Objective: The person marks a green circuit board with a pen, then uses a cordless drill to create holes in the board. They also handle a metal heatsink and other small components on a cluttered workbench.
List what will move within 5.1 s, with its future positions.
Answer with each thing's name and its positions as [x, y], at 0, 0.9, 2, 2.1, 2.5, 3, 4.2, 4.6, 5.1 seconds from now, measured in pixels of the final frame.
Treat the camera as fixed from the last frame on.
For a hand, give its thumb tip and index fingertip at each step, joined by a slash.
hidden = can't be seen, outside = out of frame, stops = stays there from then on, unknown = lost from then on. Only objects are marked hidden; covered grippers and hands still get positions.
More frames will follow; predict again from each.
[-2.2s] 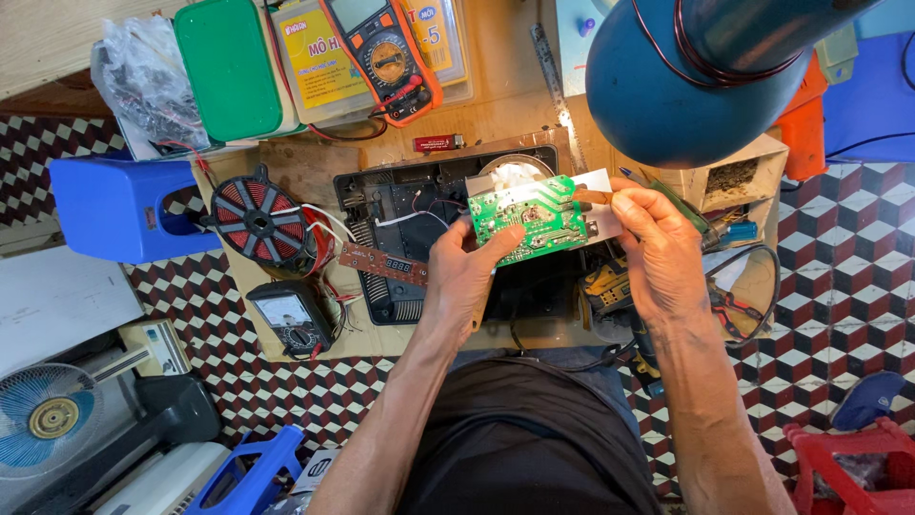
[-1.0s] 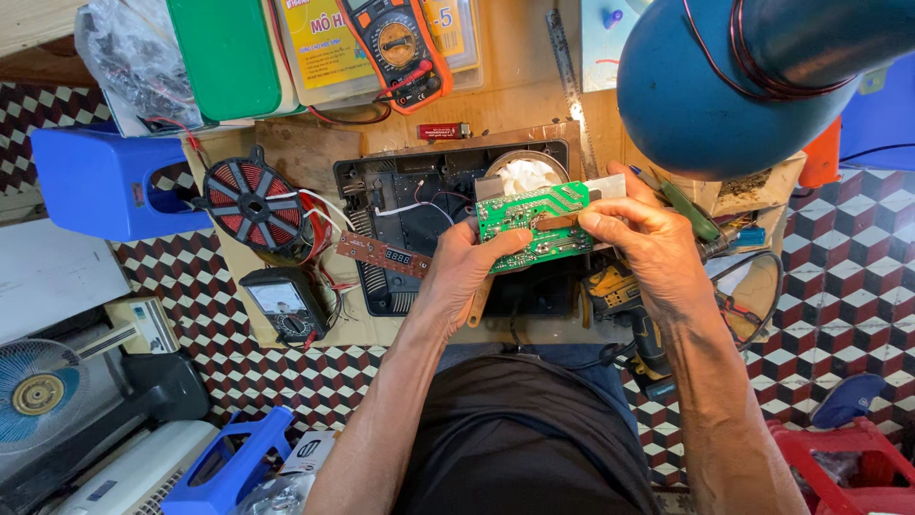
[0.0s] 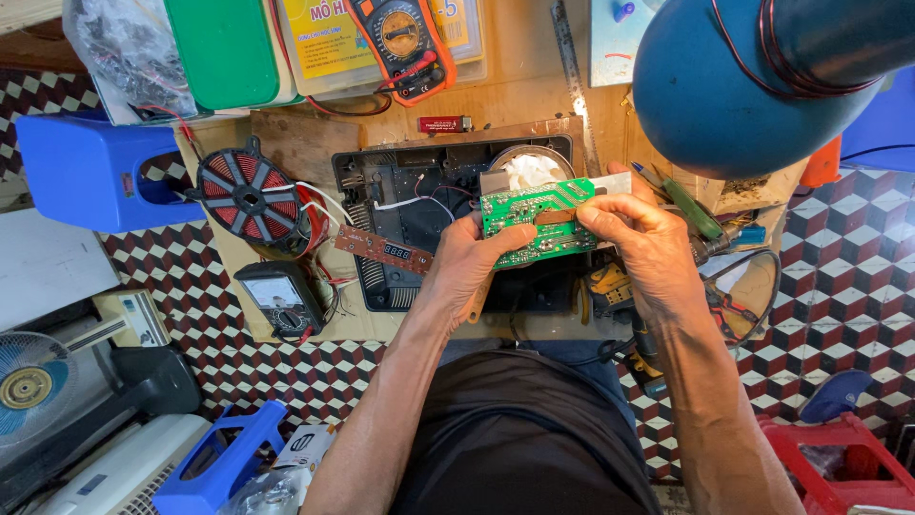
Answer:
small copper strip: [556, 216] outside outside stops
yellow and black cordless drill: [618, 295] [618, 295] [636, 277] [652, 279] [811, 436] [744, 375] [721, 343] stops
left hand: [528, 230]/[528, 218] [522, 205]/[526, 196] [538, 215]/[542, 204] [531, 213]/[538, 203] [537, 217]/[543, 208] [531, 229]/[535, 220] stops
right hand: [586, 215]/[581, 213] outside [630, 311]/[697, 276] [637, 313]/[703, 277] [747, 408]/[764, 410] [673, 377]/[660, 355] [655, 354]/[646, 335] [650, 357]/[649, 351] [651, 353]/[655, 354]

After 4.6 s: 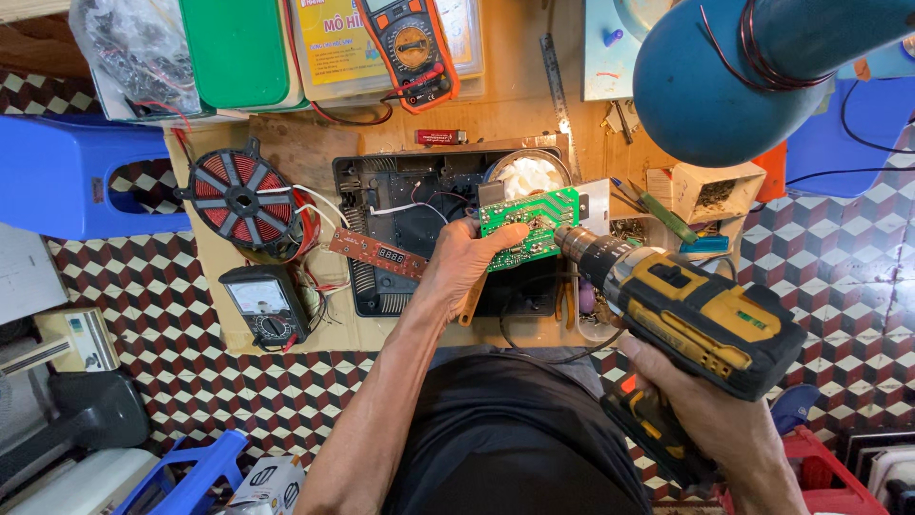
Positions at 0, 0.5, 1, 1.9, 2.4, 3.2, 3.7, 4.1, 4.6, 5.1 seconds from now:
yellow and black cordless drill: [686, 329] [685, 324] [673, 320] [675, 315] [675, 314] [730, 331] [692, 328] [679, 326] [671, 321] [664, 320]
right hand: [632, 342]/[631, 337] [634, 336]/[637, 338] [625, 335]/[626, 339] [626, 331]/[628, 337] [625, 328]/[629, 340] [660, 341]/[648, 322] [628, 340]/[624, 339] [622, 336]/[620, 336] [619, 337]/[620, 337] [612, 336]/[609, 328]

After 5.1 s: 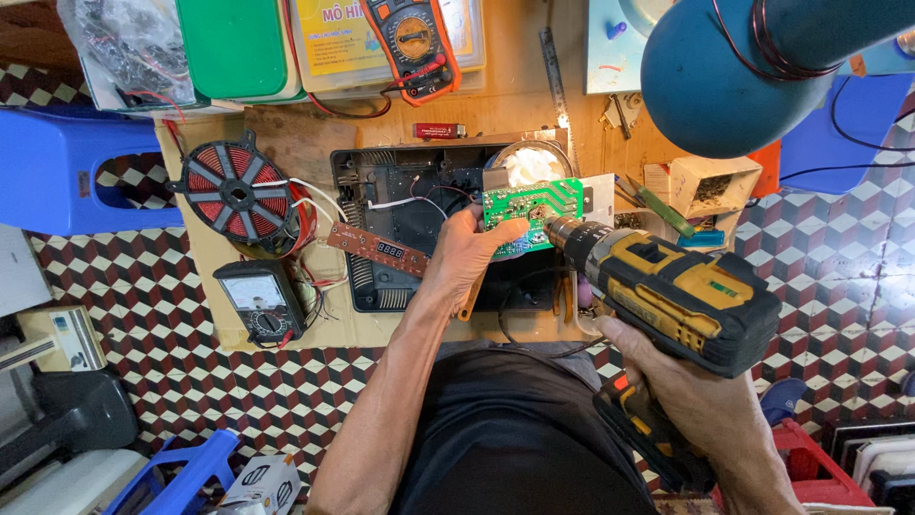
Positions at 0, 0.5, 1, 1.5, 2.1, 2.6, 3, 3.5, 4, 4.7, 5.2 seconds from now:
green circuit board with heatsink: [538, 219] [539, 218] [537, 218] [538, 218] [539, 219] [539, 219] [537, 213] [528, 210] [518, 213] [510, 219] [521, 213]
small copper strip: [858, 64] [858, 64] [858, 64] [858, 64] [858, 64] [858, 64] [858, 64] [858, 64] [858, 64] [827, 55] [709, 118]
yellow and black cordless drill: [668, 308] [659, 302] [693, 316] [686, 313] [669, 309] [668, 309] [752, 344] [626, 320] [583, 299] [588, 310] [588, 310]
left hand: [523, 225]/[518, 214] [523, 225]/[520, 213] [522, 223]/[521, 212] [523, 224]/[522, 211] [524, 225]/[519, 213] [523, 225]/[521, 214] [521, 221]/[520, 209] [510, 216]/[510, 201] [502, 210]/[502, 196] [481, 219]/[488, 209] [495, 213]/[499, 206]
right hand: [612, 326]/[610, 319] [602, 321]/[600, 309] [630, 332]/[625, 330] [629, 330]/[623, 327] [613, 329]/[612, 328] [612, 329]/[614, 331] [685, 358]/[677, 351] [611, 334]/[664, 303] [595, 336]/[619, 276] [836, 59]/[819, 73] [777, 189]/[776, 187]

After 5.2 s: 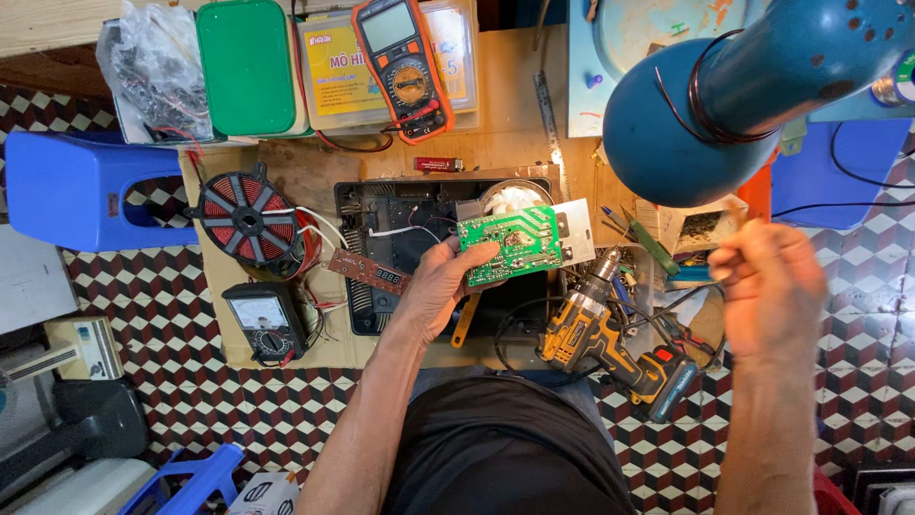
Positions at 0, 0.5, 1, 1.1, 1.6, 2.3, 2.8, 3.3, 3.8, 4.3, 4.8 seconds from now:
small copper strip: [692, 162] [554, 230] [527, 245] stops
right hand: [757, 230]/[757, 228] [575, 233]/[571, 221] [550, 245]/[546, 234] [548, 245]/[544, 236] [549, 247]/[546, 240] [548, 244]/[546, 239] [546, 245]/[543, 237] [549, 244]/[546, 237] [545, 246]/[540, 239] [540, 248]/[537, 238] [552, 254]/[543, 240]

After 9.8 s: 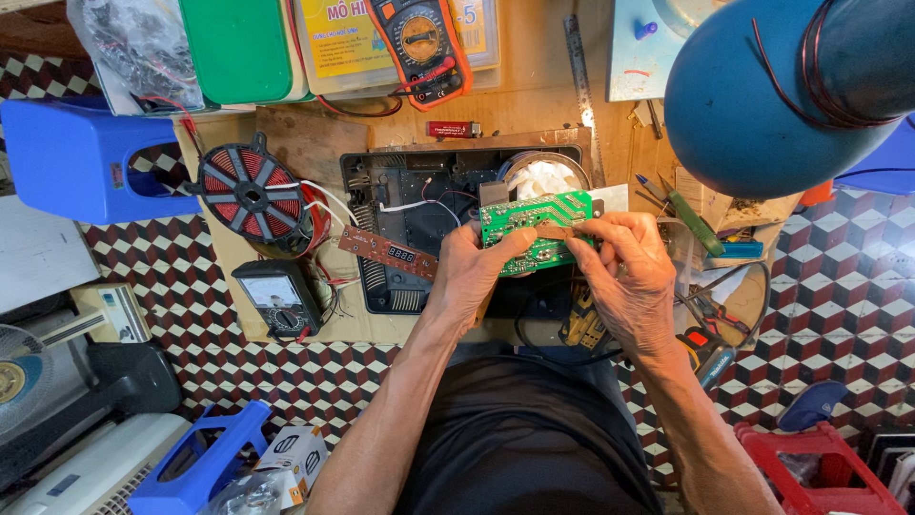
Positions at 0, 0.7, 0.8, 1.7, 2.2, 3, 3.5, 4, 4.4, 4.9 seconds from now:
small copper strip: [555, 232] [553, 230] [553, 229] [547, 225] [552, 220] [558, 213] [557, 209] [551, 221] stops
left hand: [528, 235]/[529, 226] [527, 236]/[527, 230] [527, 236]/[526, 231] [530, 227]/[530, 221] [529, 215]/[535, 215] [523, 216]/[527, 218] stops
right hand: [573, 243]/[581, 225] [573, 240]/[580, 220] [574, 240]/[581, 218] [558, 238]/[563, 216] [564, 232]/[569, 212] [569, 226]/[574, 212] [571, 224]/[579, 209] [564, 235]/[569, 218] stops

